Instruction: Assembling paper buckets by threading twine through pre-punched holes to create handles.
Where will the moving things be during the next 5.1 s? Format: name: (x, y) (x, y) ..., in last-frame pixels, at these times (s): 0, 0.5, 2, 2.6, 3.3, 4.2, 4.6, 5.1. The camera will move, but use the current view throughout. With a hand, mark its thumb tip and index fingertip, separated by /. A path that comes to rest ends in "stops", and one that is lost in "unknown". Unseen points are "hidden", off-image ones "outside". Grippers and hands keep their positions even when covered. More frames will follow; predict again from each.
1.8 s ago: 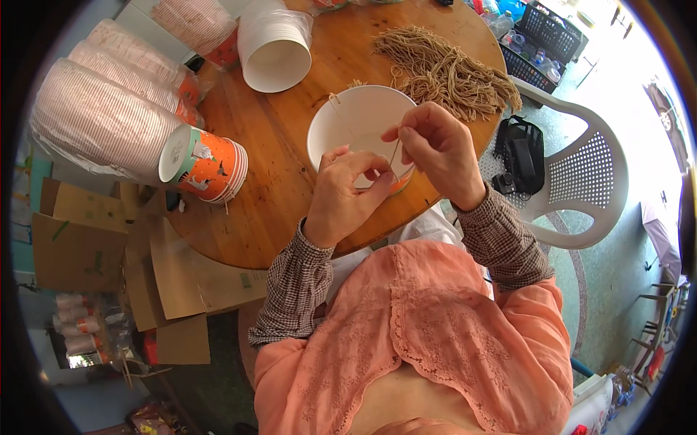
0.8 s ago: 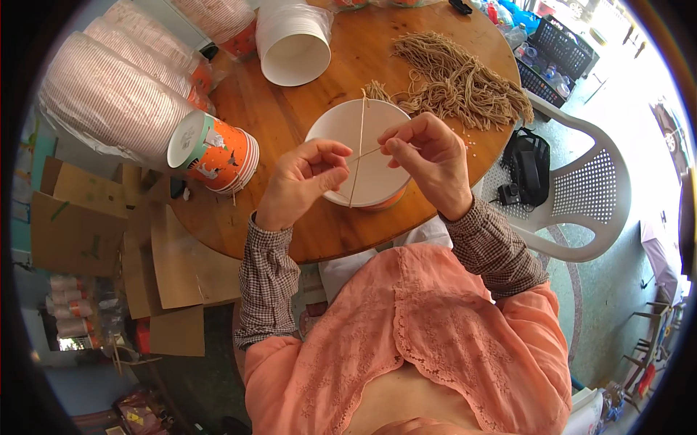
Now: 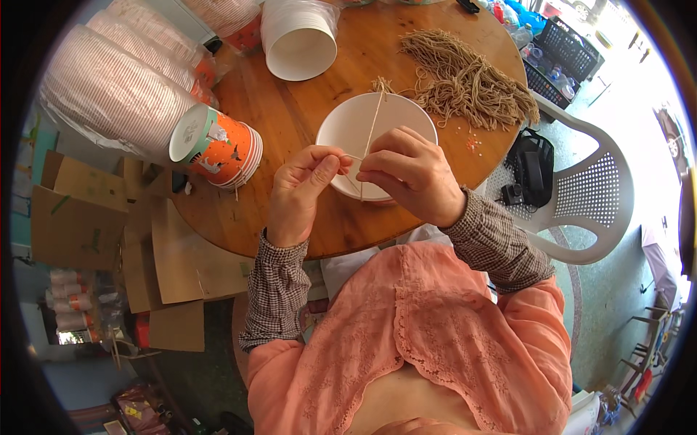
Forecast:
orange paper bucket: (376, 145) (387, 147) (392, 147) (392, 146) (386, 146) (398, 153) (380, 145) (332, 123)
piece of twine: (367, 147) (366, 158) (363, 158) (369, 157) (377, 155) (413, 153) (400, 152) hidden
left hand: (331, 155)/(342, 152) (352, 161)/(362, 153) (350, 152)/(362, 149) (362, 165)/(358, 160) (372, 188)/(364, 188) (387, 201)/(377, 205) (368, 196)/(364, 193) (319, 154)/(315, 143)
right hand: (369, 177)/(371, 167) (365, 149)/(362, 141) (371, 162)/(365, 148) (380, 150)/(378, 144) (389, 139)/(393, 134) (430, 78)/(434, 66) (427, 75)/(429, 73) (376, 172)/(373, 157)

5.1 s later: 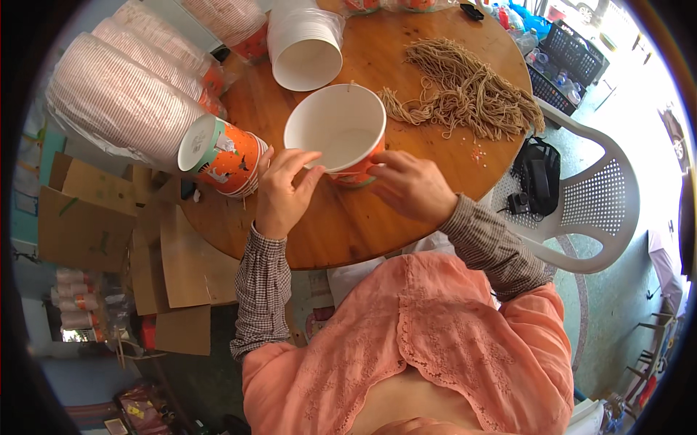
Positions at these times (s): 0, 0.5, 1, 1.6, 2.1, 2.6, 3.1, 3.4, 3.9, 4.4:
orange paper bucket: (338, 135) (274, 137) (189, 154) (211, 162) (225, 148) (216, 157) stops
orange paper bucket: (307, 64) (307, 64) (307, 64) (307, 64) (307, 64) (307, 64) (307, 64) (310, 62) (309, 64) (316, 82)
left hand: (324, 166)/(321, 156) (215, 141)/(215, 140) (186, 173)/(188, 172) (200, 173)/(202, 173) (221, 142)/(214, 129) (281, 118)/(277, 110) (286, 87)/(278, 89) (291, 87)/(284, 91) (290, 92)/(284, 93) (291, 102)/(286, 100)
right hand: (381, 185)/(378, 169) (384, 200)/(377, 186) (379, 203)/(369, 190) (344, 177)/(339, 170) (341, 145)/(339, 142) (359, 75)/(359, 72) (340, 65)/(348, 59) (340, 59)/(351, 57) (343, 63)/(348, 59) (361, 71)/(363, 72)

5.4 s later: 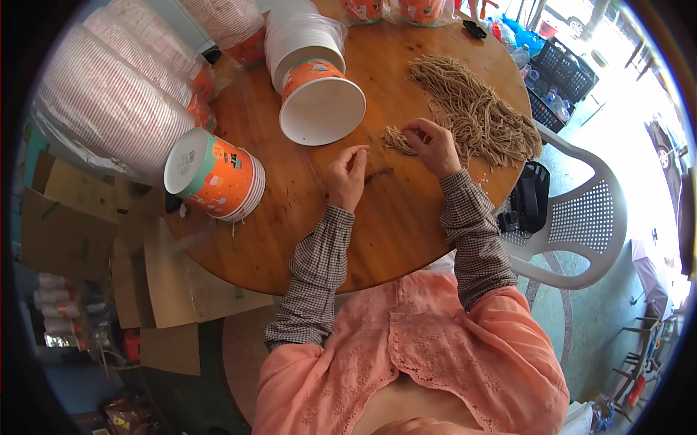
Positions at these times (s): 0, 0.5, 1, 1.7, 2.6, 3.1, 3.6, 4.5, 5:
orange paper bucket: (320, 102) (320, 102) (320, 102) (320, 102) (320, 102) (320, 102) (297, 105) (313, 105) (313, 105)
piece of twine: hidden hidden hidden (368, 172) (366, 174) (368, 172) (422, 152) (417, 154) (417, 155)
left hand: (365, 149)/(367, 146) (410, 160)/(406, 142) (454, 139)/(443, 117) (326, 141)/(341, 153) (346, 145)/(346, 147) (353, 146)/(347, 143) (337, 133)/(325, 119) (339, 141)/(329, 131) (341, 142)/(328, 129)
right hand: (411, 134)/(410, 131) (417, 126)/(419, 124) (391, 130)/(391, 125) (359, 141)/(358, 139) (361, 146)/(362, 142) (368, 133)/(368, 129) (351, 125)/(349, 126) (347, 134)/(348, 134) (347, 135)/(349, 134)

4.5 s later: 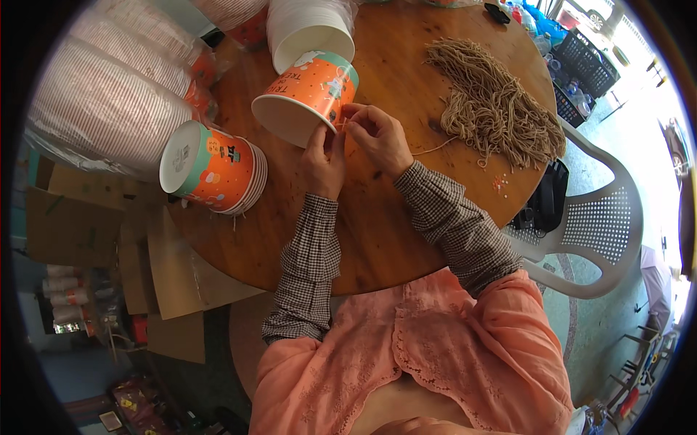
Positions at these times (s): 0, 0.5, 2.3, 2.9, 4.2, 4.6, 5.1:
orange paper bucket: (307, 98) (308, 98) (306, 98) (309, 100) (314, 104) (309, 109) (313, 113)
piece of twine: (429, 149) (429, 150) (435, 148) (434, 148) (438, 147) (381, 141) (385, 143)
left hand: (343, 132)/(332, 120) (344, 133)/(331, 118) (342, 127)/(340, 121) (351, 131)/(350, 125) (361, 119)/(356, 114) (351, 116)/(349, 113) (367, 119)/(363, 113)
right hand: (352, 125)/(353, 124) (351, 126)/(353, 125) (361, 131)/(360, 124) (358, 128)/(354, 120) (364, 108)/(368, 114) (376, 100)/(366, 102) (368, 107)/(367, 110)

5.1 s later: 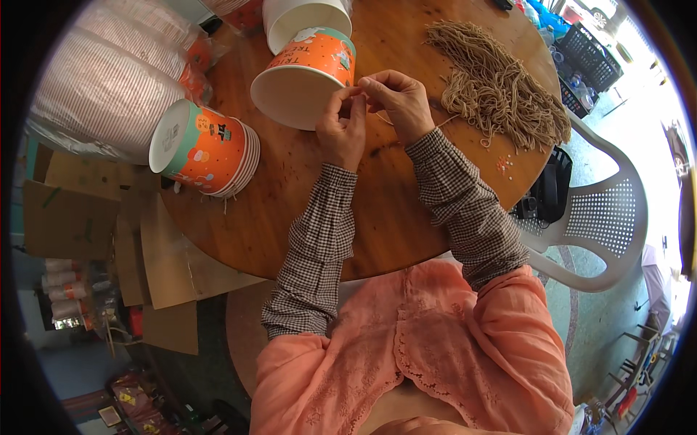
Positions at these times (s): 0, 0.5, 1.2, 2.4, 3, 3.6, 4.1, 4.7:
piece of twine: (383, 119) (385, 120) (396, 123) (364, 78) (356, 91) (366, 101) (361, 91) (360, 93)
right hand: (366, 80)/(364, 85) (372, 79)/(374, 82) (379, 82)/(380, 74) (390, 69)/(391, 67) (366, 95)/(364, 90) stops

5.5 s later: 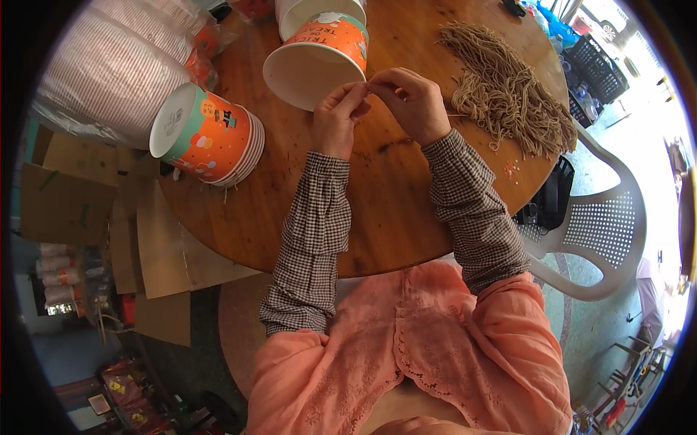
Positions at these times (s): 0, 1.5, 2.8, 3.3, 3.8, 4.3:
orange paper bucket: (317, 62) (307, 62) (365, 45) (334, 62) (300, 57) (297, 65)
piece of twine: (367, 87) (370, 85) (334, 139) (387, 142) (359, 171) (349, 163)
left hand: (361, 85)/(367, 83) (364, 84)/(377, 94) (334, 86)/(338, 86) (304, 77)/(307, 74) (339, 100)/(344, 102) (345, 90)/(347, 102)
right hand: (376, 89)/(377, 81) (385, 83)/(388, 84) (333, 190)/(319, 180) (335, 185)/(324, 176) (348, 122)/(343, 99) (343, 146)/(348, 146)

